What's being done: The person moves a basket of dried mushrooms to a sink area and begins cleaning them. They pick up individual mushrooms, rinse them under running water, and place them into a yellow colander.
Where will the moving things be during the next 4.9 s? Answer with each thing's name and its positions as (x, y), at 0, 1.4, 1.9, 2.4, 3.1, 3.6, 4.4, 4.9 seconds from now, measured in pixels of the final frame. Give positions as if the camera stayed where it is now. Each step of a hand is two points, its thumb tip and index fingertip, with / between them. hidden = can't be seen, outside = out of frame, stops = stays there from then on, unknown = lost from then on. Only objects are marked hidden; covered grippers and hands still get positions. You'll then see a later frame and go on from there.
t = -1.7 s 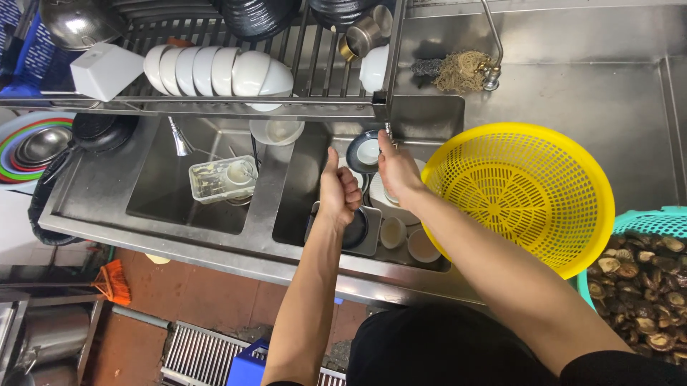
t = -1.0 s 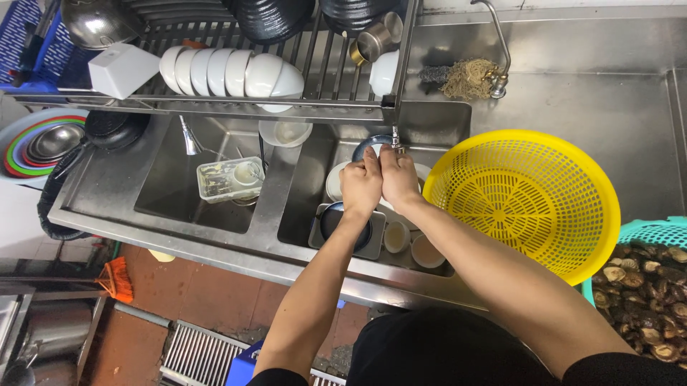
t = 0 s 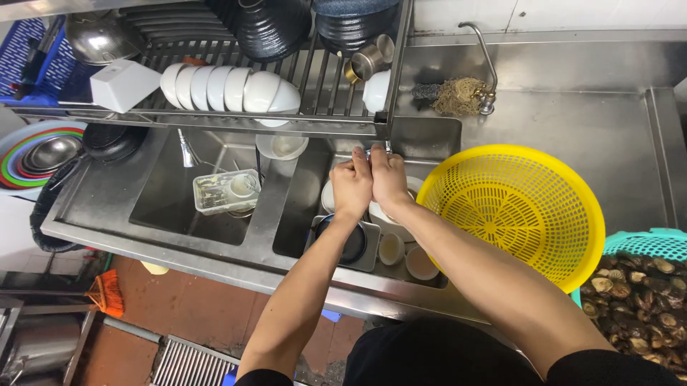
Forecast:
handful of brown mushrooms: hidden (447, 206) (456, 220) stops
handful of brown mushrooms: hidden hidden hidden outside (536, 218) (376, 229) (347, 233) (355, 228)
left hand: (358, 152)/(371, 177) (459, 167)/(459, 178) (415, 207)/(408, 201) (421, 201)/(416, 194) (530, 207)/(540, 212) (371, 211)/(376, 221) (345, 215)/(354, 207) (349, 210)/(351, 208)
right hand: (375, 148)/(368, 173) (458, 174)/(456, 176) (614, 267)/(644, 264) (679, 296)/outside (549, 211)/(549, 211) (363, 205)/(374, 220) (383, 176)/(379, 198) (370, 179)/(379, 202)

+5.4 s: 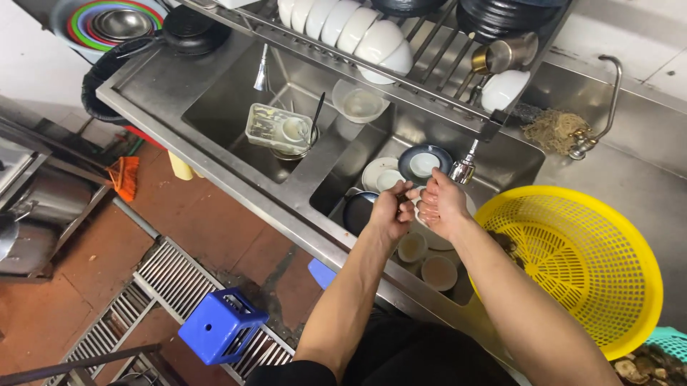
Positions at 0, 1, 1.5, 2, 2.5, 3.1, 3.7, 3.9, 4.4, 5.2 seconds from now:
handful of brown mushrooms: (407, 204) (431, 194) hidden hidden hidden hidden hidden hidden hidden (416, 188)
left hand: (402, 180)/(409, 187) (433, 175)/(432, 191) (425, 175)/(424, 194) (422, 171)/(424, 190) (442, 172)/(441, 190) (443, 169)/(439, 192) (441, 163)/(441, 190) (443, 164)/(442, 191) (447, 163)/(448, 191) (412, 157)/(425, 160)
right hand: (434, 168)/(440, 193) (424, 164)/(442, 190) (426, 167)/(435, 192) (430, 162)/(424, 182) (450, 163)/(439, 179) (453, 164)/(440, 181) (450, 160)/(439, 172) (451, 160)/(440, 171) (454, 159)/(444, 171) (492, 154)/(473, 160)

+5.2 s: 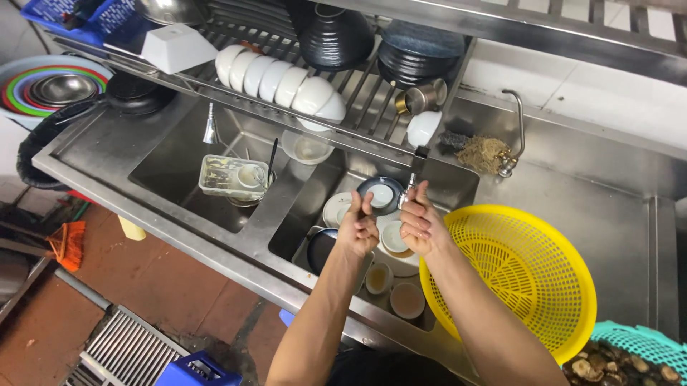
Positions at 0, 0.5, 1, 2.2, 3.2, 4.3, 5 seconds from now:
yellow plastic colander: (509, 282) (509, 282) (509, 282) (509, 282) (496, 282) (543, 258) (543, 258)
handful of brown mushrooms: hidden hidden hidden hidden hidden (638, 366) (437, 242)
left hand: (356, 193)/(368, 195) (376, 188)/(374, 211) (372, 188)/(375, 206) (383, 213)/(384, 224) (459, 262)/(430, 244) (521, 259)/(523, 262) (391, 218)/(383, 236)
right hand: (424, 184)/(408, 190) (394, 177)/(404, 207) (388, 179)/(386, 193) (428, 210)/(424, 222) (617, 376)/outside (666, 344)/(642, 345) (439, 215)/(430, 225)

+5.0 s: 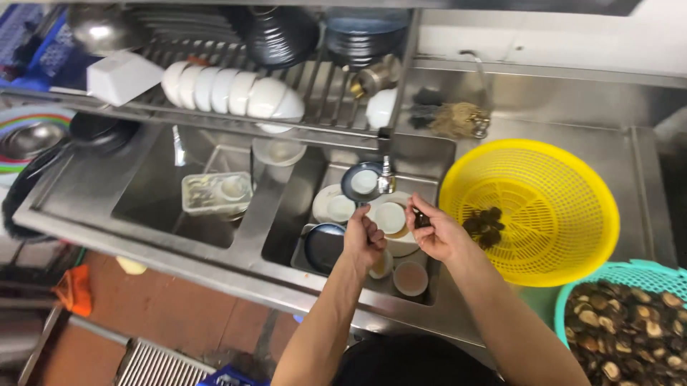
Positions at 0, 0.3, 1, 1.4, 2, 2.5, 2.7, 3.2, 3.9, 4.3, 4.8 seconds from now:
handful of brown mushrooms: (420, 219) (395, 203) hidden hidden hidden hidden hidden hidden hidden hidden hidden
left hand: (371, 203)/(366, 224) (360, 184)/(352, 207) (353, 196)/(357, 206) (363, 198)/(359, 209) (371, 185)/(369, 212) (384, 199)/(378, 212) (381, 191)/(381, 205) (377, 194)/(374, 210) (377, 190)/(372, 207) (379, 188)/(375, 205) (386, 181)/(383, 198)
right hand: (416, 191)/(409, 203) (396, 166)/(390, 198) (375, 178)/(378, 205) (387, 164)/(393, 201) (391, 175)/(391, 204) (399, 163)/(407, 193) (385, 173)/(390, 195) (384, 178)/(380, 189) (382, 175)/(375, 187) (385, 171)/(380, 186) (392, 165)/(385, 180)

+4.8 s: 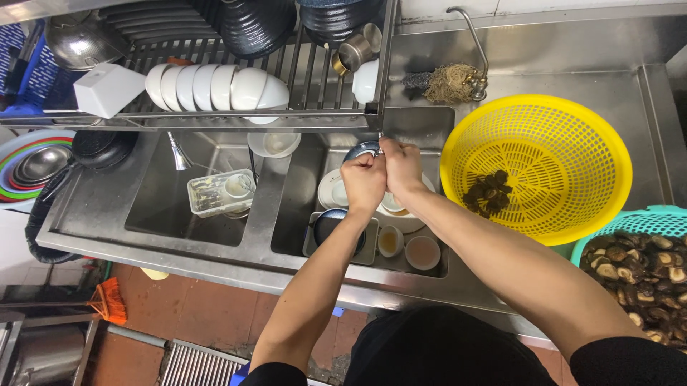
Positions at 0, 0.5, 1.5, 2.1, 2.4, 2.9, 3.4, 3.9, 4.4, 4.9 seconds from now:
handful of brown mushrooms: hidden hidden hidden hidden hidden hidden outside outside (447, 202) (411, 201)
left hand: (378, 159)/(378, 176) (381, 157)/(380, 174) (381, 167)/(383, 185) (495, 155)/(476, 158) (479, 165)/(470, 166) (474, 190)/(469, 194) (501, 196)/(495, 200) (510, 201)/(509, 206) (446, 190)/(454, 193) (393, 180)/(396, 184)
right hand: (383, 142)/(378, 158) (384, 141)/(379, 156) (385, 151)/(382, 165) (480, 161)/(475, 162) (601, 209)/(602, 204) (599, 266)/(632, 263) outside outside (444, 199)/(447, 190) (378, 185)/(382, 182)

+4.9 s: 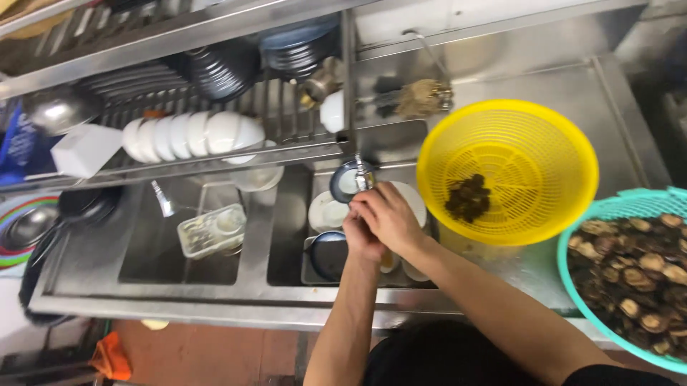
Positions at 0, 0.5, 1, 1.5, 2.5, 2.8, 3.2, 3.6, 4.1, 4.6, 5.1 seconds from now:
handful of brown mushrooms: (390, 212) (358, 216) (327, 235) (357, 221) hidden hidden hidden (364, 214) hidden hidden hidden
left hand: (369, 194)/(373, 197) (326, 199)/(339, 219) (306, 204)/(317, 222) (313, 202)/(323, 220) (328, 198)/(342, 218) (338, 198)/(353, 217) (341, 197)/(356, 214) (333, 191)/(344, 215) (332, 189)/(351, 212) (329, 189)/(346, 213) (329, 189)/(345, 211)
right hand: (354, 202)/(358, 198) (361, 191)/(356, 188) (359, 169)/(370, 202) (346, 200)/(343, 209) (355, 188)/(362, 210) (345, 188)/(353, 210) (342, 187)/(346, 208) (362, 192)/(360, 204) (375, 174)/(378, 206) (377, 176)/(379, 198) (364, 177)/(365, 200)

